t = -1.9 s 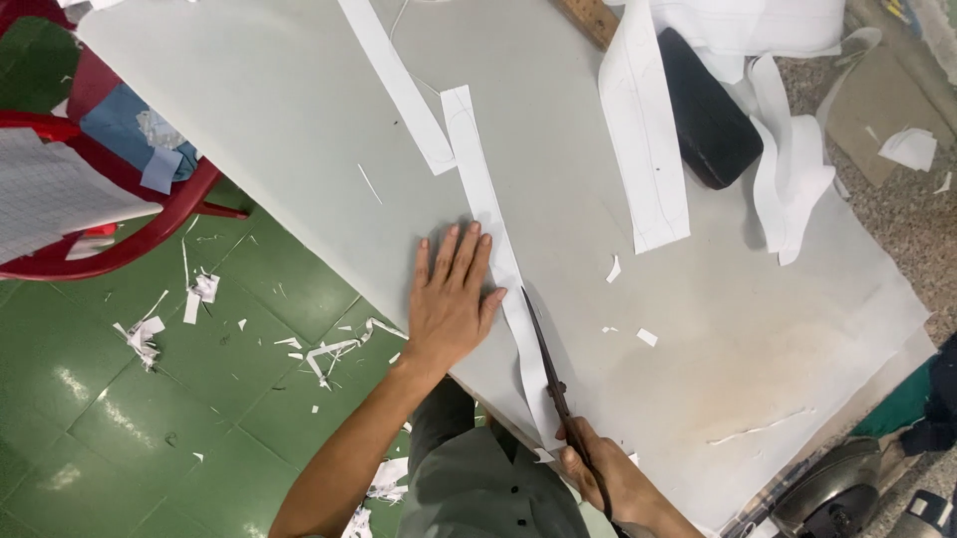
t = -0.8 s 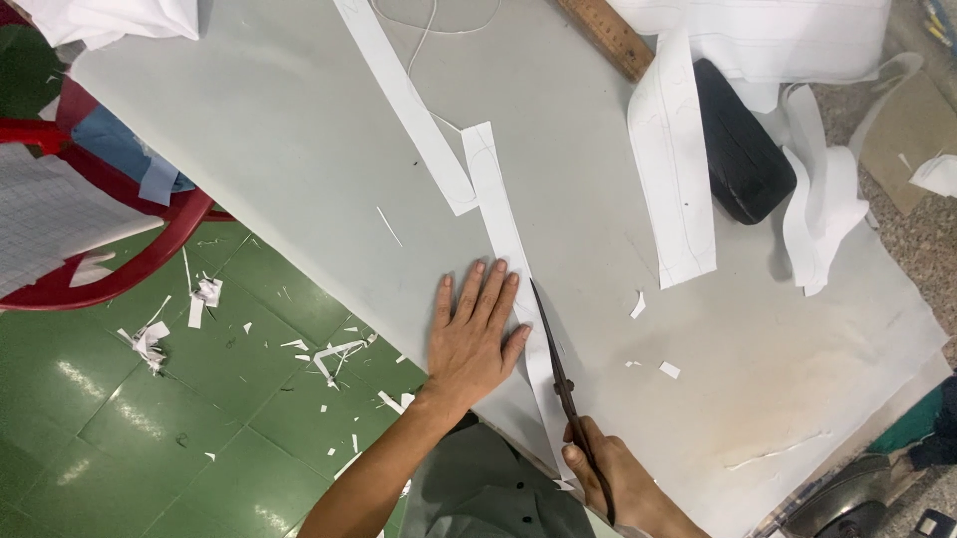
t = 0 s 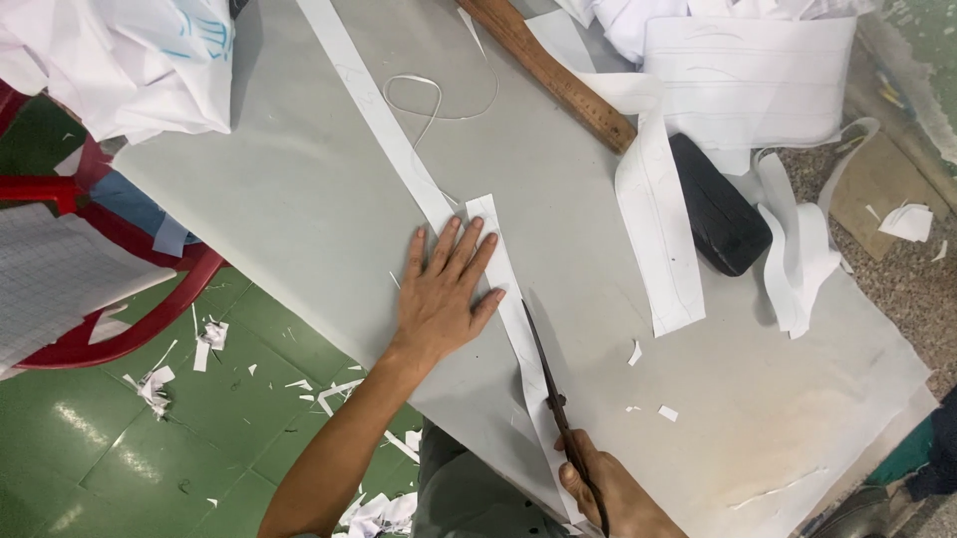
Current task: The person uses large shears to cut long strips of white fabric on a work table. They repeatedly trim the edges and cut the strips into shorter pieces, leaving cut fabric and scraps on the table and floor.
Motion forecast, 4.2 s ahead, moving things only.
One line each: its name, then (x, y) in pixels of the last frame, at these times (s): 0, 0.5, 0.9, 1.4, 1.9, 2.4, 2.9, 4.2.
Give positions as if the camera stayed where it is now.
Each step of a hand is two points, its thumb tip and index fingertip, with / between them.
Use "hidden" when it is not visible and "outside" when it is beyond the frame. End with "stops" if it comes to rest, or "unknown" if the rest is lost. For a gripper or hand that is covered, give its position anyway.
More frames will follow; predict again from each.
large dark metal shears: (556, 403) (556, 394) (540, 362) (543, 367) (530, 319) (533, 317) (533, 316) (694, 408)
long white fabric strip: (528, 356) (524, 352) (519, 351) (518, 350) (515, 350) (514, 350) (513, 348) (579, 390)
left hand: (502, 291)/(492, 235) (501, 290)/(493, 233) (500, 288)/(493, 234) (502, 289)/(490, 231) (499, 288)/(480, 226) (500, 288)/(481, 227) (501, 288)/(481, 225) (577, 310)/(569, 238)
right hand: (562, 463)/(556, 455) (557, 452)/(553, 451) (537, 418)/(537, 415) (545, 420)/(544, 428) (528, 373)/(531, 374) (527, 373)/(534, 376) (532, 366)/(539, 378) (646, 490)/(655, 459)

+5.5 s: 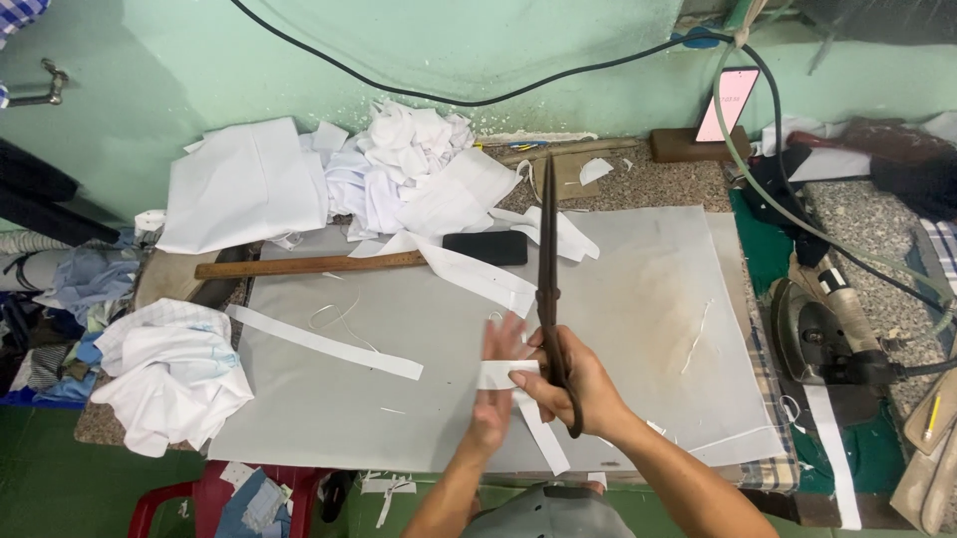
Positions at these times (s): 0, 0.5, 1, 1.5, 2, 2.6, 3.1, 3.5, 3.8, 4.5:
large dark metal shears: (547, 302) (538, 385) (511, 396) (510, 398) (508, 393) (503, 383) stops
long white fabric strip: (511, 380) (400, 324) (413, 350) (409, 356) (411, 358) stops
left hand: (478, 414)/(491, 322) (432, 314)/(437, 302) (444, 341)/(441, 350) (443, 342)/(438, 358) (446, 343)/(443, 358) stops
right hand: (516, 377)/(530, 352) (544, 450)/(527, 415) (520, 462)/(510, 438) (511, 464)/(514, 441) (510, 457)/(513, 443) (501, 452)/(503, 427) (502, 451)/(504, 424) (502, 448)/(506, 426) (506, 447)/(508, 429) (510, 446)/(511, 429)

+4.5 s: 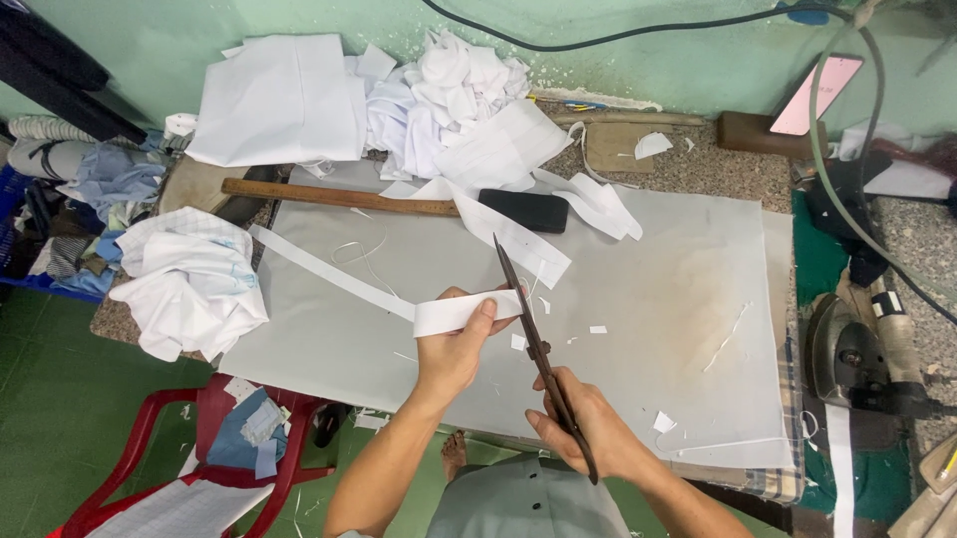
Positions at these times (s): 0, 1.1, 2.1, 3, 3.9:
long white fabric strip: (446, 315) (439, 312) (436, 304) (433, 296) (431, 295)
left hand: (489, 303)/(483, 313) (488, 302)/(476, 313) (487, 303)/(478, 316) (487, 304)/(462, 319) (484, 308)/(468, 324)
right hand: (533, 415)/(536, 398) (546, 412)/(546, 399) (555, 415)/(553, 399) (564, 415)/(559, 401) (569, 419)/(564, 409)

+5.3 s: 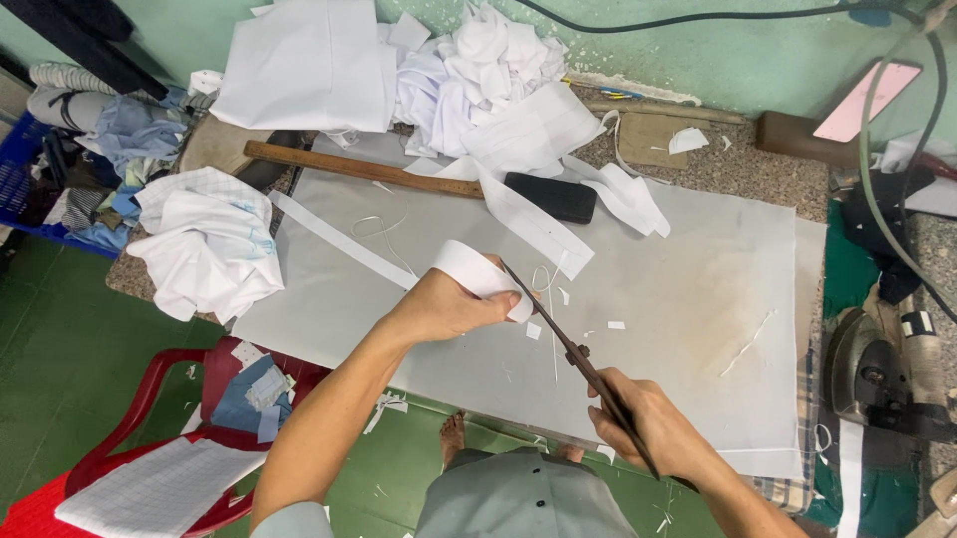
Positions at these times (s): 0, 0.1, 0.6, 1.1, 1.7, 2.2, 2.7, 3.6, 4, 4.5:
large dark metal shears: (579, 357) (579, 357) (578, 358) (602, 333) (619, 336) (634, 286) (612, 300) (547, 356) stops
long white fabric strip: (468, 267) (469, 267) (469, 267) (483, 273) (489, 339) (566, 360) (555, 363) (525, 284) stops
left hand: (511, 296)/(497, 307) (511, 297)/(513, 303) (511, 296)/(495, 305) (530, 302)/(524, 304) (363, 269)/(379, 264) (571, 383)/(557, 310) (550, 365)/(547, 352) (506, 249)/(511, 267) (504, 254)/(511, 266) (500, 257)/(504, 273)
right hand: (596, 412)/(593, 403) (594, 412)/(594, 403) (599, 413)/(595, 404) (592, 395)/(603, 383) (597, 397)/(612, 381) (578, 362)/(604, 341) (591, 393)/(577, 309) (537, 426)/(535, 395) (538, 419)/(538, 395) (538, 415)/(539, 397)

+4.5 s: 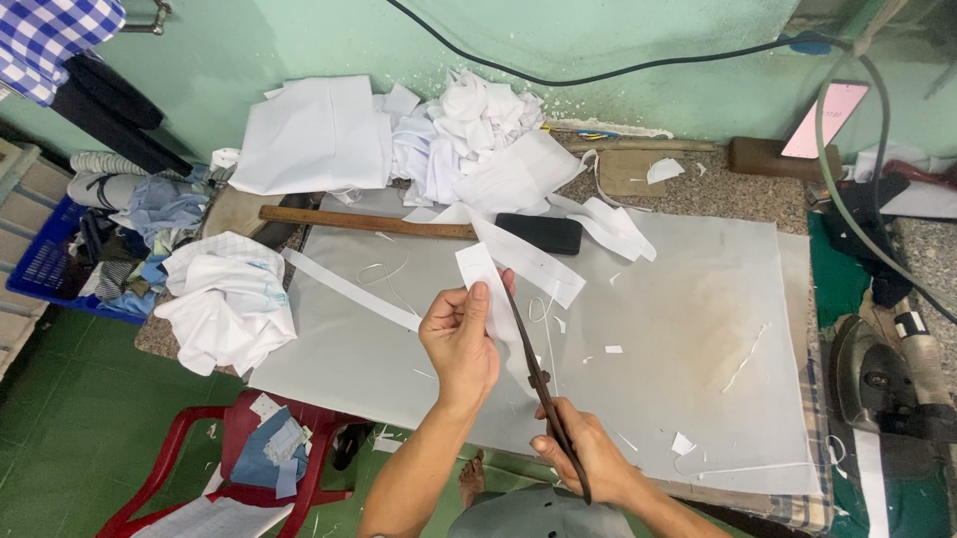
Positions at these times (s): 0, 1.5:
long white fabric strip: (499, 314) (511, 345)
left hand: (480, 289)/(486, 303) (498, 323)/(498, 335)

